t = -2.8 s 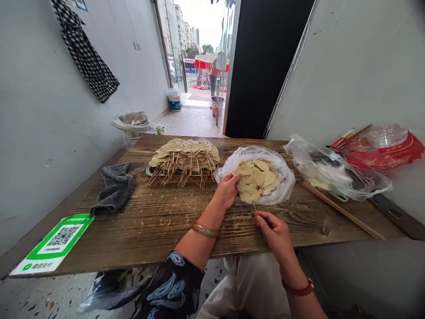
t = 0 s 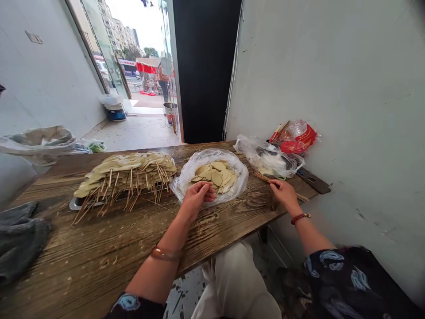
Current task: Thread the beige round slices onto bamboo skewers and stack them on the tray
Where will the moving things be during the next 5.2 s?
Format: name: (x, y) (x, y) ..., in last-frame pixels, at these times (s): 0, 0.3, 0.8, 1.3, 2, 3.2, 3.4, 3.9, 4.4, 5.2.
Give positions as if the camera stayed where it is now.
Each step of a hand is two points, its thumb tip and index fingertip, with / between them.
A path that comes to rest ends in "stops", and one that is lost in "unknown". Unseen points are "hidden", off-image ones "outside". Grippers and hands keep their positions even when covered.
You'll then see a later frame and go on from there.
bundle of bamboo skewers: (279, 185) (279, 184) (273, 184) (238, 187) (228, 191) (275, 186) stops
left hand: (212, 185)/(213, 186) (212, 184)/(213, 186) (213, 185)/(213, 187) (215, 190)/(216, 191) (216, 191)/(216, 197) (206, 181)/(206, 183) (208, 183)/(209, 184) (207, 182)/(209, 181) (204, 180)/(205, 181) (204, 180)/(206, 181)
right hand: (271, 184)/(269, 183) (275, 185)/(274, 181) (274, 186)/(274, 184) (241, 196)/(242, 190) (233, 201)/(235, 197) (266, 180)/(263, 175) (245, 194)/(240, 186) (252, 199)/(247, 198) (271, 185)/(268, 184) (261, 189)/(260, 192)

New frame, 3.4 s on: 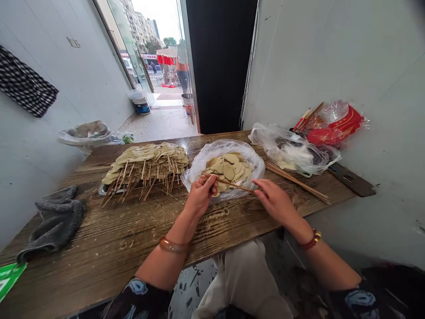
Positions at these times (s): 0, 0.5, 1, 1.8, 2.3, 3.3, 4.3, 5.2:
single bamboo skewer: hidden hidden hidden (279, 189) (273, 189) (253, 203) (245, 194) (238, 191)
left hand: (217, 176)/(218, 178) (215, 176)/(219, 174) (212, 174)/(215, 174) (212, 174)/(215, 174) (214, 176)/(215, 177) (227, 172)/(222, 171) (212, 188)/(215, 178) (210, 180)/(210, 183)
right hand: (259, 191)/(253, 181) (267, 197)/(260, 194) (292, 181)/(288, 179) (279, 185)/(277, 188) (272, 184)/(266, 179) (254, 203)/(251, 203) (249, 209)/(242, 202) (244, 212)/(239, 200)

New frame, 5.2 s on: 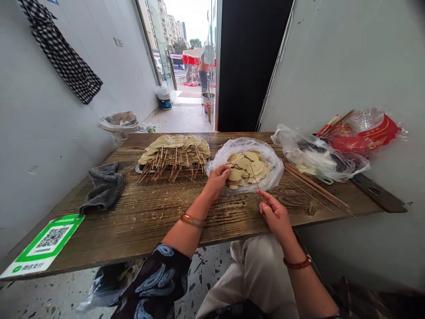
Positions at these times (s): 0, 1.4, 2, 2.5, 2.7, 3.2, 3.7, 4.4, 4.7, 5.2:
single bamboo skewer: (257, 183) (246, 194) (246, 192) (246, 193) (246, 193) (245, 193) (246, 192) (249, 193) (255, 196) (260, 188)
beige round slice: (229, 170) (230, 168) (235, 168) (232, 171) (231, 169) (230, 171) (233, 173) (241, 178) (257, 190) (261, 190)
left hand: (233, 170)/(232, 173) (235, 171)/(232, 170) (236, 173)/(234, 171) (238, 172)/(233, 171) (237, 173)/(234, 171) (236, 172)/(233, 173) (239, 174)/(237, 174) (244, 182)/(243, 177) (254, 193)/(254, 189) (231, 176)/(233, 175)
right hand: (262, 203)/(257, 192) (254, 208)/(246, 199) (253, 207)/(246, 199) (254, 208)/(247, 199) (254, 209)/(247, 201) (253, 209)/(247, 202) (254, 207)/(248, 201) (255, 204)/(250, 204) (258, 202)/(255, 204) (263, 202)/(258, 201)

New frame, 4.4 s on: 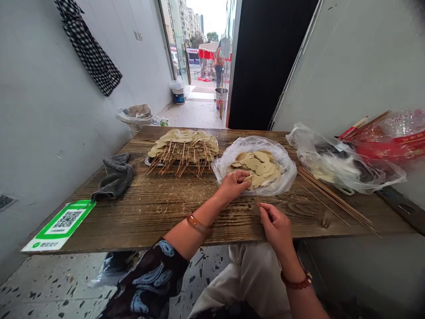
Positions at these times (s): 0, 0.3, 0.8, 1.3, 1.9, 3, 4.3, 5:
single bamboo skewer: (256, 196) (263, 200) (269, 191) (265, 196) (255, 200) stops
beige round slice: (248, 179) (265, 193) (270, 194) (266, 195) (255, 200) (255, 200) (257, 198) (258, 197)
beige round slice: hidden hidden hidden hidden (239, 169) (237, 168) (242, 174) (254, 182)
left hand: (252, 184)/(251, 178) (262, 196)/(262, 191) (238, 176)/(241, 175) (242, 175)/(242, 177) (240, 169)/(238, 168) (244, 172)/(242, 172) (247, 179)/(247, 173) (258, 185)/(257, 185)
right hand: (262, 208)/(256, 207) (266, 207)/(261, 208) (271, 207)/(265, 205) (268, 208)/(262, 208) (260, 211)/(255, 214) (260, 212)/(255, 212) stops

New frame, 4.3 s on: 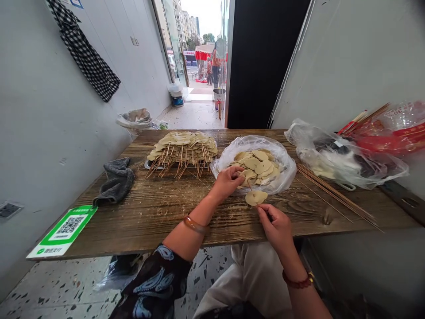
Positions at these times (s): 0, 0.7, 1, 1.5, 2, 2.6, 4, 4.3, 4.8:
single bamboo skewer: (256, 198) (256, 197) (255, 197) (257, 196) (271, 193) (268, 192) (252, 201) stops
beige round slice: (256, 198) (258, 196) (252, 189) (257, 192) (273, 192) (269, 192) (253, 201) stops
beige round slice: (241, 174) (252, 181) (248, 176) (254, 181) (271, 181) (268, 181) (247, 190) stops
left hand: (246, 179)/(246, 173) (257, 184)/(256, 184) (250, 175)/(249, 178) (259, 184)/(255, 188) (239, 173)/(241, 172) (237, 180)/(239, 179) (234, 167)/(234, 165) (234, 169)/(234, 167) (237, 172)/(238, 170)
right hand: (260, 209)/(256, 211) (261, 208)/(256, 210) (260, 209)/(255, 210) (262, 206)/(256, 209) (273, 206)/(268, 202) (270, 206)/(265, 204) (259, 213)/(254, 213) stops

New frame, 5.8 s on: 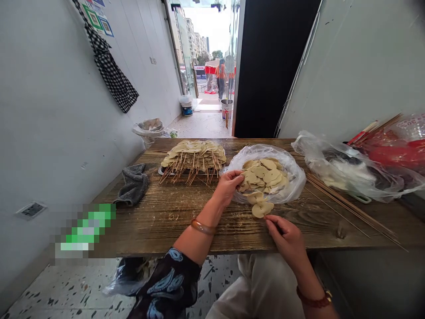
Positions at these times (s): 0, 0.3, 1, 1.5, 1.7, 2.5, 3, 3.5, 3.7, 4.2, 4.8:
single bamboo skewer: (262, 209) (262, 208) (262, 207) (266, 207) (264, 207) (264, 203) (270, 204) (282, 201) stops
beige round slice: (263, 209) (263, 208) (264, 208) (267, 206) (265, 206) (264, 203) (271, 205) (283, 202) stops
beige round slice: (256, 199) (257, 198) (257, 196) (262, 195) (260, 195) (261, 196) (268, 197) (281, 195) stops
beige round slice: (244, 175) (246, 175) (247, 174) (258, 184) (260, 184) (261, 184) (266, 188) (280, 187) stops
left hand: (247, 177)/(246, 176) (248, 177)/(247, 177) (250, 182)/(249, 171) (256, 181)/(256, 178) (262, 187)/(261, 186) (265, 188)/(262, 185) (266, 188)/(265, 184) (253, 180)/(252, 178) (256, 180)/(256, 180) (259, 181)/(255, 180) (257, 176)/(255, 177)
right hand: (269, 221)/(264, 220) (269, 220)/(263, 220) (270, 220)/(264, 219) (271, 218)/(266, 217) (271, 218)/(264, 218) (271, 216)/(264, 216) (274, 214)/(269, 214) (284, 213)/(278, 209) stops

